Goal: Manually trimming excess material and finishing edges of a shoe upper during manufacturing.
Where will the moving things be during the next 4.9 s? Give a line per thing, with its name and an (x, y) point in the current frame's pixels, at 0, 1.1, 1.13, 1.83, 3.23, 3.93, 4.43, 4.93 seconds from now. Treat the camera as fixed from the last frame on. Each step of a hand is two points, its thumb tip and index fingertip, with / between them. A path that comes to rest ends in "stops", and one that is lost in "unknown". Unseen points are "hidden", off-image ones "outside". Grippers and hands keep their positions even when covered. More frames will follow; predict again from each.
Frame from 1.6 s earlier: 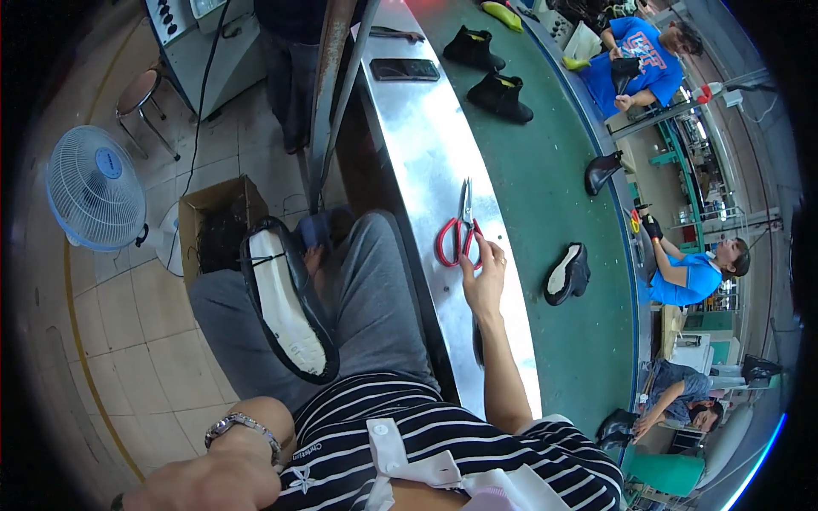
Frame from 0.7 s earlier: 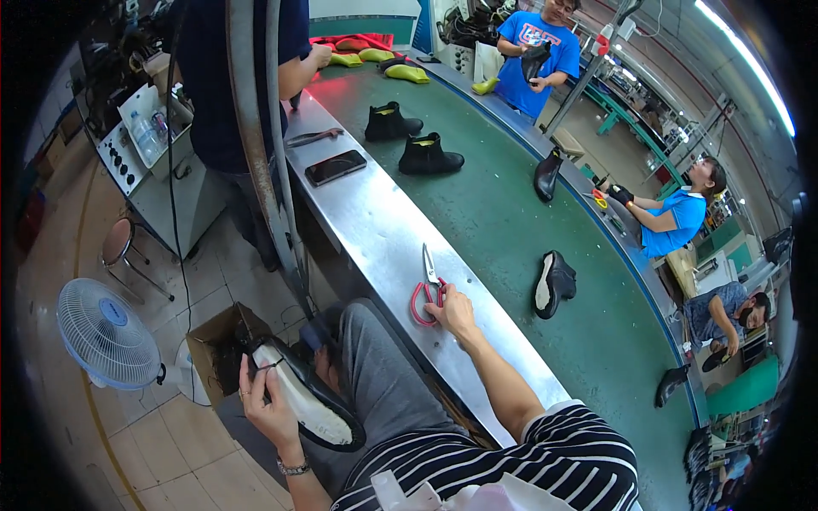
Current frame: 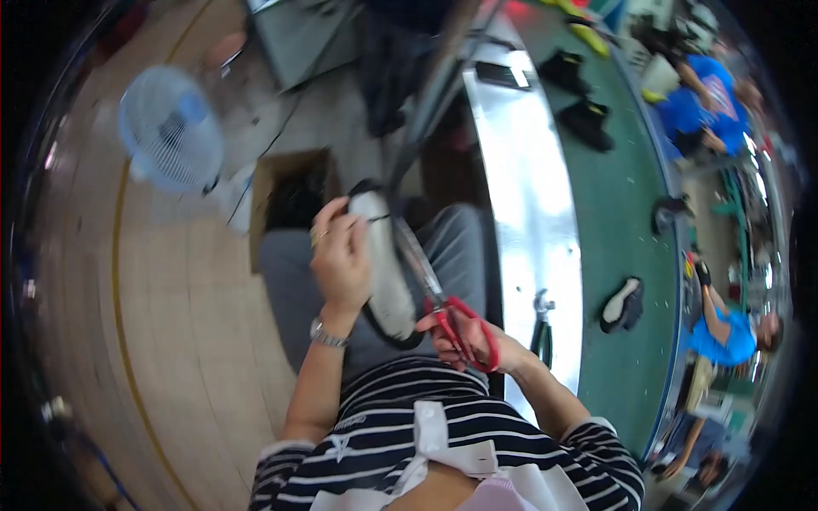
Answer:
red-handled scissors: (441, 307) (520, 242) (527, 241) (536, 237) stops
black ankle boot with white insole: (385, 266) (511, 303) (521, 305) (790, 321) (545, 296) (511, 293) (491, 290) (476, 288)
thin black band: (377, 217) hidden hidden (296, 201) hidden hidden hidden hidden
left hand: (359, 222)/(358, 219) (313, 214)/(317, 213) (310, 214)/(315, 212) (218, 205)/(233, 199) (393, 221)/(391, 222) stops
right hand: (473, 320)/(418, 328) (507, 256)/(519, 256) (512, 253)/(525, 252) unknown

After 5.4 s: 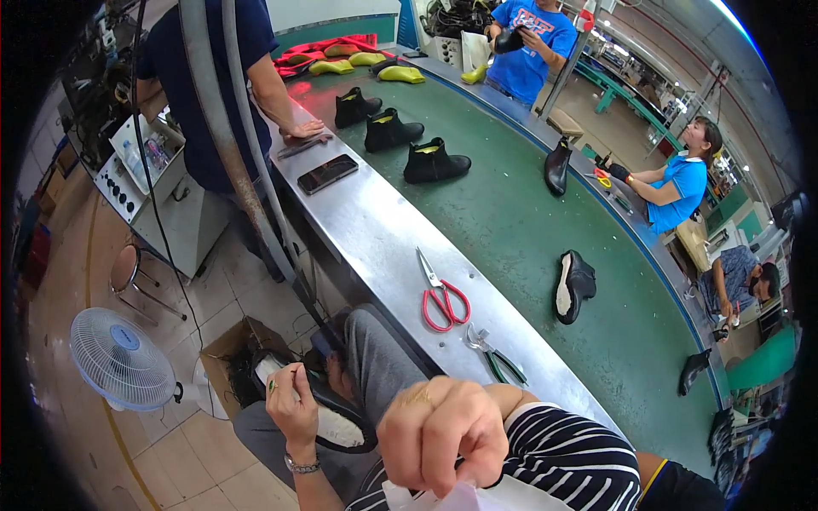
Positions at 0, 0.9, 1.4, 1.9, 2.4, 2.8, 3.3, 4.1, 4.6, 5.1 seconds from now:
green-handled lasting pliers: (492, 353) (492, 353) (492, 353) (492, 353) (492, 353) (492, 353) (492, 353) (490, 350) (488, 354) (438, 333)
black ankle boot with white insole: (326, 413) (325, 406) (330, 406) (325, 407) (321, 405) (323, 406) (287, 399) (293, 399) (305, 335) (301, 322)
right hand: (473, 498)/(438, 497) (403, 298)/(406, 280) (406, 298)/(408, 280) (406, 298)/(408, 280) (407, 297)/(408, 279) (409, 297)/(410, 280) (464, 324)/(459, 303) (469, 342)/(475, 321) (484, 358)/(491, 340) (435, 331)/(430, 318)

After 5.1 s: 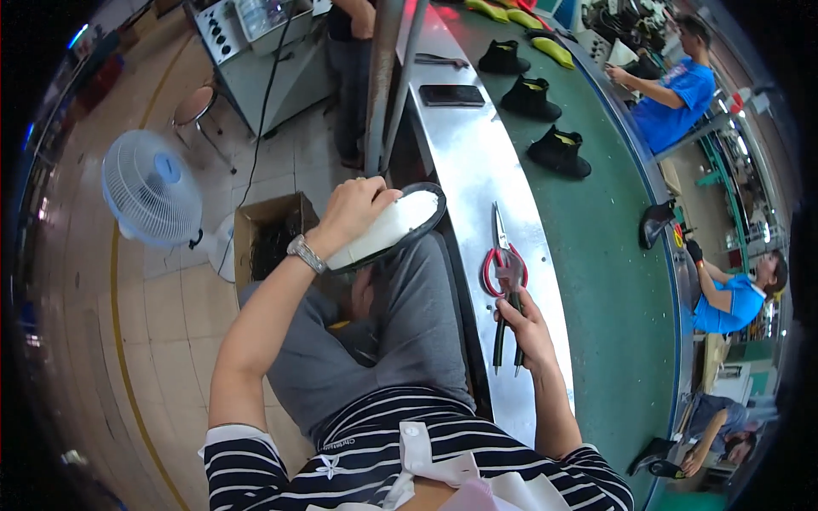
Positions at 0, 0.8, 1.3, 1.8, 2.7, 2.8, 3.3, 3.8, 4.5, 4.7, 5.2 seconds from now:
green-handled lasting pliers: (509, 307) (456, 305) (451, 290) (428, 279) (414, 247) (413, 247) (444, 172) (419, 207) (425, 194) (418, 223) (412, 220)
black ankle boot with white insole: (386, 230) (382, 239) (391, 239) (389, 250) (376, 245) (377, 245) (377, 243) (369, 244) stops
left hand: (394, 191)/(381, 192) (398, 212)/(396, 198) (389, 184)/(368, 195) (383, 274)/(368, 202) (397, 273)/(389, 219) (397, 273)/(387, 220) (399, 268)/(392, 229) (395, 263)/(386, 226) (399, 264)/(389, 231) (394, 262)/(387, 232) (389, 259)/(386, 234)
right hand: (500, 303)/(498, 288) (451, 304)/(450, 278) (431, 285)/(429, 257) (412, 279)/(410, 245) (424, 276)/(425, 234) (425, 275)/(428, 231) (441, 212)/(448, 168) (429, 233)/(432, 189) (426, 222)/(438, 173) (431, 238)/(431, 190) (423, 239)/(423, 192)

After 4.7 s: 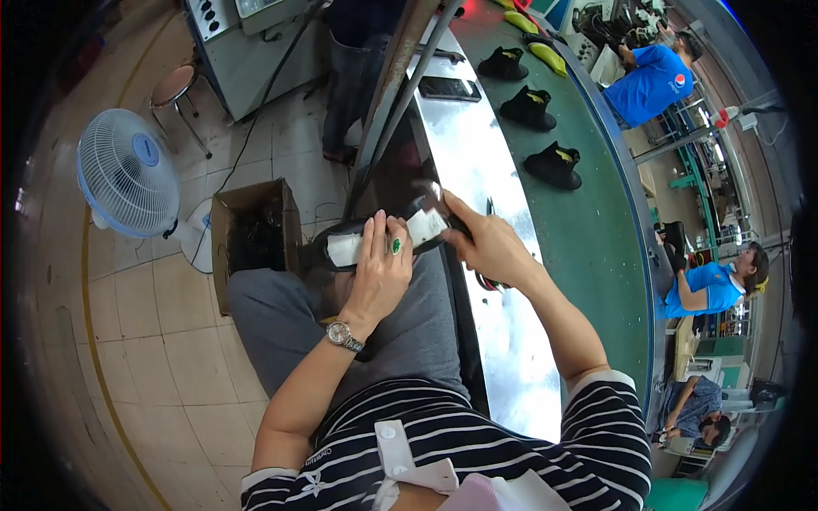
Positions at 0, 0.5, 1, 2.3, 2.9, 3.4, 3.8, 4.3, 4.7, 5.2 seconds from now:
green-handled lasting pliers: (447, 215) (441, 211) (436, 197) (401, 208) (389, 210) (353, 304) (347, 298) (370, 310) (324, 267) (348, 242)
black ankle boot with white insole: (386, 238) (389, 235) (383, 236) (368, 236) (383, 233) (286, 283) (333, 299) (349, 299) stops
left hand: (406, 251)/(401, 220) (403, 248)/(402, 222) (406, 254)/(405, 231) (361, 254)/(340, 202) (347, 264)/(344, 220) (262, 288)/(268, 287) (309, 306)/(307, 315) (320, 279)/(344, 265) (330, 272)/(337, 245) (343, 284)/(338, 246)
right hand: (449, 229)/(451, 181) (438, 229)/(442, 182) (437, 238)/(436, 182) (406, 246)/(394, 188) (394, 232)/(392, 195) (362, 328)/(346, 281) (367, 325)/(338, 280) (390, 325)/(349, 294) (365, 282)/(294, 254) (365, 260)/(327, 228)

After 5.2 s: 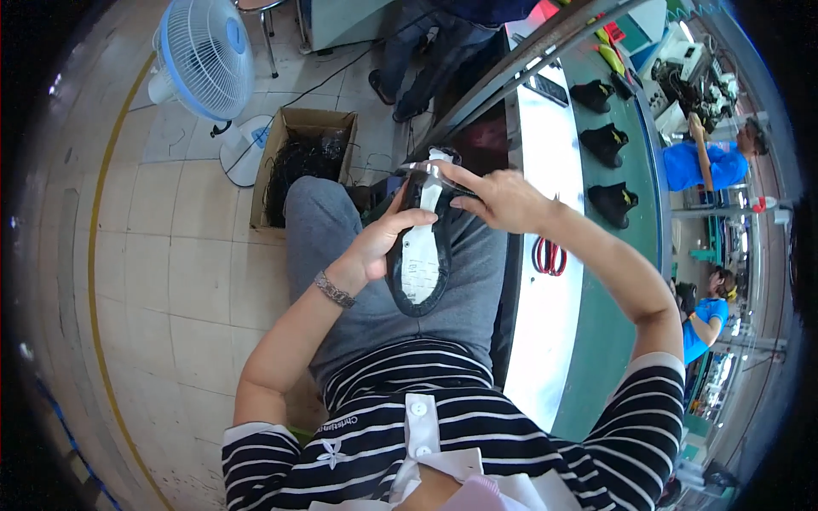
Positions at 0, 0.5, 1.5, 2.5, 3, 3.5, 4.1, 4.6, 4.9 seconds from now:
green-handled lasting pliers: (450, 181) (431, 191) (416, 264) (506, 253) (522, 279) (531, 281) stops
black ankle boot with white insole: (423, 236) (416, 238) (423, 232) (421, 226) (469, 208) (498, 219) (608, 311) (610, 318) (610, 318)
black ankle boot with white insole: (612, 203) (612, 203) (612, 203) (612, 203) (612, 203) (612, 203) (612, 203) (613, 216) (629, 223)
left hand: (430, 219)/(422, 187) (423, 233)/(419, 196) (433, 291)/(429, 282) (419, 212)/(416, 206) (457, 261)/(446, 155) (488, 263)/(485, 224) (477, 247)/(485, 222) (461, 237)/(468, 212) (473, 229)/(481, 199)
right hand: (459, 203)/(434, 162) (445, 221)/(413, 166) (460, 270)/(405, 237) (491, 271)/(516, 239) (521, 296)/(532, 271) (507, 285)/(539, 230) (590, 289)/(600, 286) (602, 198)/(605, 205) (651, 219)/(646, 230)

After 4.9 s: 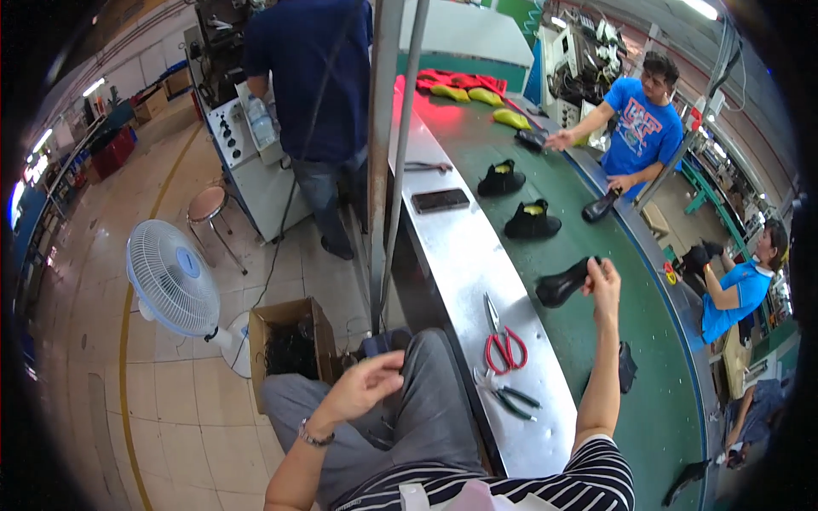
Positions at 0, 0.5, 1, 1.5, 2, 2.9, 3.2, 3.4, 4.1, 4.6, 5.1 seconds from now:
red-handled scissors: (501, 339) (501, 339) (501, 339) (501, 339) (501, 339) (501, 339) (501, 339) (501, 339) (501, 339) (501, 339) (497, 369)
green-handled lasting pliers: (505, 393) (505, 393) (505, 393) (470, 378) (376, 353) (379, 339) (362, 291) (358, 330) (370, 328) (473, 298) (473, 296)
black ankle boot with white insole: (566, 282) (418, 351) (334, 372) (351, 391) (363, 385) (369, 382) (371, 384) (365, 380) stops
left hand: (399, 384)/(403, 355) (418, 401)/(398, 319) (349, 422)/(335, 384) (339, 365)/(348, 363) (345, 335)/(344, 319) (342, 325)/(349, 318) (346, 330)/(346, 320) (342, 332)/(342, 317) (339, 331)/(343, 316) (339, 337)/(329, 315) (347, 373)/(327, 353)
right hand: (591, 259)/(592, 272) (429, 284)/(441, 304) (495, 363)/(505, 346) (472, 396)/(467, 391) (378, 362)/(383, 343) (401, 357)/(382, 325) (378, 340)/(352, 292) (382, 346)/(357, 312) (392, 349)/(364, 313) (468, 320)/(480, 296) (499, 388)/(501, 382)

